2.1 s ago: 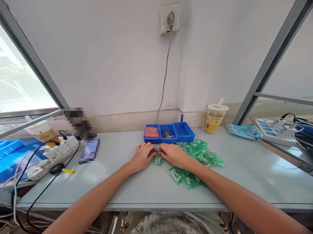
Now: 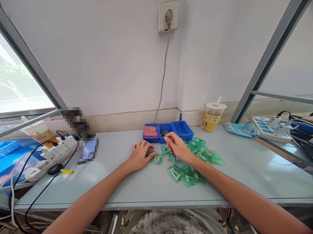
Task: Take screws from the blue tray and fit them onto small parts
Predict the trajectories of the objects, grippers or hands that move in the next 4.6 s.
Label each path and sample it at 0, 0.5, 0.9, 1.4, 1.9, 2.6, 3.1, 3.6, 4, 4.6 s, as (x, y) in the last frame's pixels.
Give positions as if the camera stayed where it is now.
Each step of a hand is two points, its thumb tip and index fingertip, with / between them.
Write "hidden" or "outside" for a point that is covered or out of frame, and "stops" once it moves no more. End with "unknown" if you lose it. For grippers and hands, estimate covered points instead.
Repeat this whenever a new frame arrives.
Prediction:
small silver screw: (166, 136) (165, 136) (165, 138) (166, 137) (165, 138) (165, 138) (164, 139) stops

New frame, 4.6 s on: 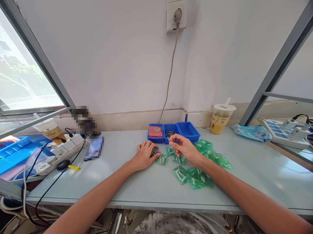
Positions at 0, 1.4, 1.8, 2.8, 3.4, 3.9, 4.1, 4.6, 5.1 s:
right hand: (169, 143)/(171, 143) (169, 142)/(172, 142) (170, 143)/(168, 146) (169, 148)/(168, 150) (170, 144)/(168, 145) (169, 143)/(168, 145) (171, 142)/(168, 144) (169, 143)/(172, 143) (169, 144)/(171, 145)

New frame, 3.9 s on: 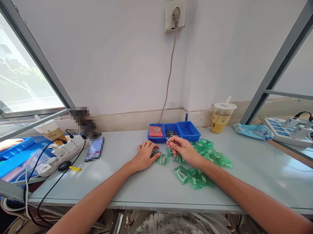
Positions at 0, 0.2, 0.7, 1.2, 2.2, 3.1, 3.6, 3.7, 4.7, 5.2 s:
small silver screw: (168, 141) (170, 139) (170, 141) (167, 143) (168, 146) (174, 133) hidden hidden hidden hidden
small green plastic parts bag: (163, 160) (163, 160) (163, 160) (163, 160) (163, 160) (163, 160) (163, 160) (163, 160) (169, 157) (171, 156)
right hand: (169, 142)/(168, 144) (171, 141)/(169, 144) (169, 142)/(172, 142) (169, 143)/(171, 145) (168, 146)/(168, 147) (176, 133)/(175, 134) (169, 143)/(170, 139) (166, 149)/(166, 146) (165, 159)/(163, 158) (166, 156)/(165, 158)

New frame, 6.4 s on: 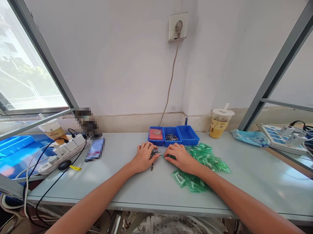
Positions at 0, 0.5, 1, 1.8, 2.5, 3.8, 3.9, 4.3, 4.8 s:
small silver screw: hidden hidden hidden hidden (163, 153) (172, 141) (171, 141) (168, 144) (170, 140)
left hand: (159, 154)/(158, 150) (160, 156)/(158, 149) (162, 160)/(159, 151) (159, 155)/(160, 154) (160, 155)/(161, 154) (158, 152)/(159, 151) stops
right hand: (166, 157)/(165, 158) (172, 144)/(172, 147) (175, 142)/(175, 143) (167, 156)/(166, 150) (165, 153)/(166, 156) (173, 141)/(171, 144) (172, 142)/(171, 143) (170, 145)/(171, 146) (170, 142)/(172, 143)

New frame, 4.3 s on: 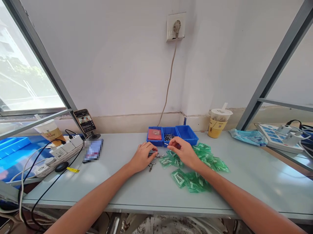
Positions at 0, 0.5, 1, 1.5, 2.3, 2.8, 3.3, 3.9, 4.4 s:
small silver screw: (167, 145) (169, 140) (171, 141) hidden hidden hidden hidden hidden hidden
small silver screw: hidden hidden hidden hidden (162, 157) (165, 152) (168, 147) (170, 145) (172, 140)
right hand: (169, 146)/(170, 146) (169, 143)/(171, 144) (171, 140)/(174, 147) (180, 133)/(179, 137) (167, 154)/(166, 157) (171, 148)/(164, 148) (170, 147)/(167, 148) (170, 145)/(172, 147) (173, 139)/(171, 142)

